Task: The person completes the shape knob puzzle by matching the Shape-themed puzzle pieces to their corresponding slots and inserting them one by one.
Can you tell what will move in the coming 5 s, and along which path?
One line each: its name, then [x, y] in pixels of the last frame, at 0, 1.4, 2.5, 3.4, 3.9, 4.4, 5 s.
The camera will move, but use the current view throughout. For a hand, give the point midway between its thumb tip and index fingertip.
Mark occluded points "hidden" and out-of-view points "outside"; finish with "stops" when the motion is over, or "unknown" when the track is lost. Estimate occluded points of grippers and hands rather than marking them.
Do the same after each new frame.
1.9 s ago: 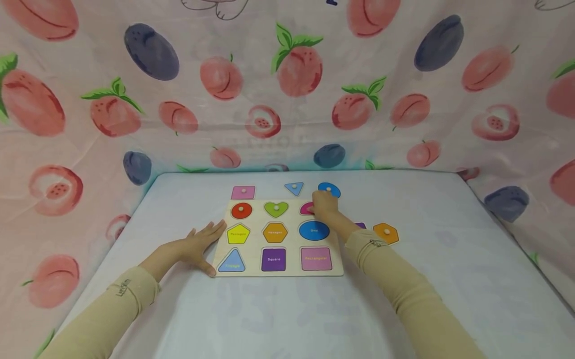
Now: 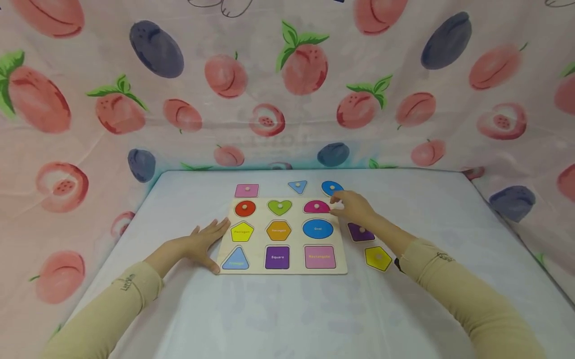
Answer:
yellow pentagon puzzle piece: [378, 258] [378, 258] [378, 258] [378, 258] [371, 253] [359, 246] [341, 243]
right hand: [332, 208] [376, 246] [379, 262] [378, 257] [371, 251] [360, 243] [341, 240]

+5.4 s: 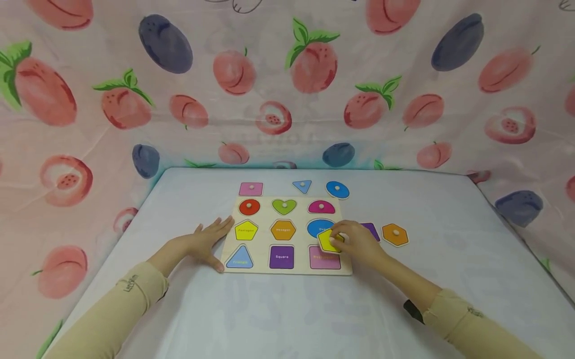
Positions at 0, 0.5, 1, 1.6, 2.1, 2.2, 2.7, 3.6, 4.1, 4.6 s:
yellow pentagon puzzle piece: [331, 241] [312, 239] [300, 237] [278, 232] [263, 231] [259, 232] [247, 231] stops
right hand: [331, 239] [312, 240] [300, 236] [279, 230] [263, 228] [260, 228] [247, 227] stops

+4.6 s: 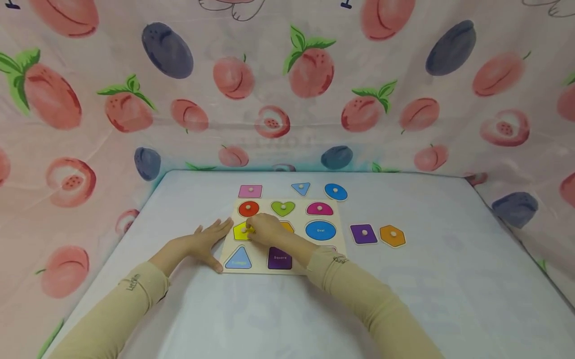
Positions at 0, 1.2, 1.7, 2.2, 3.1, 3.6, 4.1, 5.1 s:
right hand: [249, 232] [262, 241] [275, 247] [298, 247] [346, 246] [372, 238] [390, 232] [394, 235]

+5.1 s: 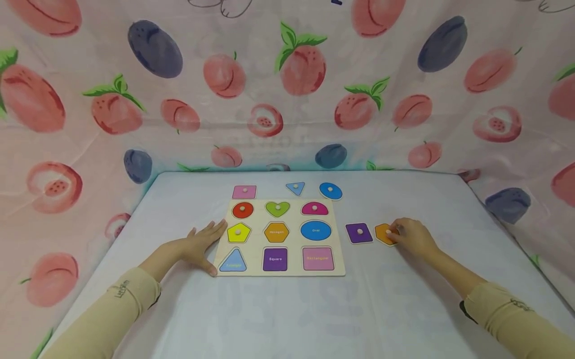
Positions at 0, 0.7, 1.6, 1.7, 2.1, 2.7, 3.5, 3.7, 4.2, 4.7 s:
orange hexagon puzzle piece: [387, 234] [387, 231] [374, 228] [372, 228] [363, 228] [347, 224] [320, 225] [313, 225] [295, 229] [281, 233]
right hand: [389, 234] [389, 229] [376, 224] [374, 224] [363, 224] [348, 219] [321, 223] [315, 223] [295, 227] [283, 231]

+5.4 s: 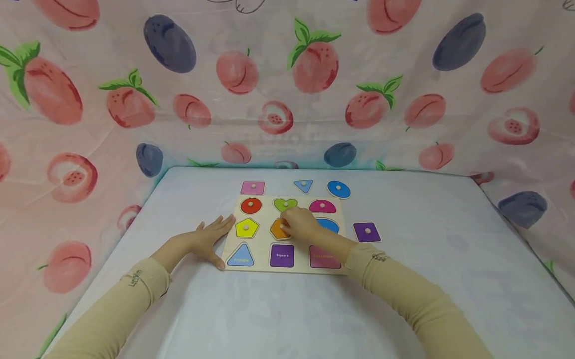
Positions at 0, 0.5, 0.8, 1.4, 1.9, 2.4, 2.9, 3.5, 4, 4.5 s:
right hand: [283, 227] [284, 226] [285, 226] [285, 225] [286, 226] [295, 219] [311, 210] [338, 190] [341, 185] [336, 184]

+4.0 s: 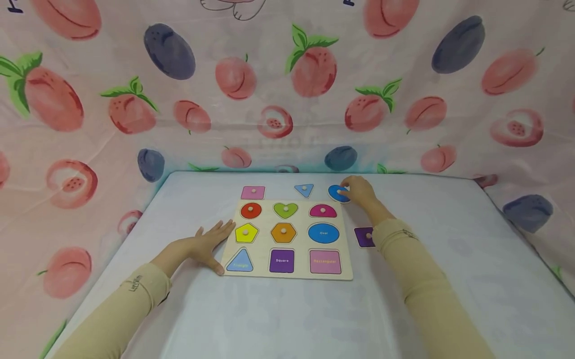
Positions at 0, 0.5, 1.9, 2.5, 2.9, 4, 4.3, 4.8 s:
blue oval puzzle piece: [340, 193] [339, 193] [339, 192] [339, 192] [339, 193] [334, 202] [334, 206] [327, 217]
right hand: [341, 189] [336, 188] [341, 191] [343, 190] [342, 191] [337, 202] [337, 206] [330, 217]

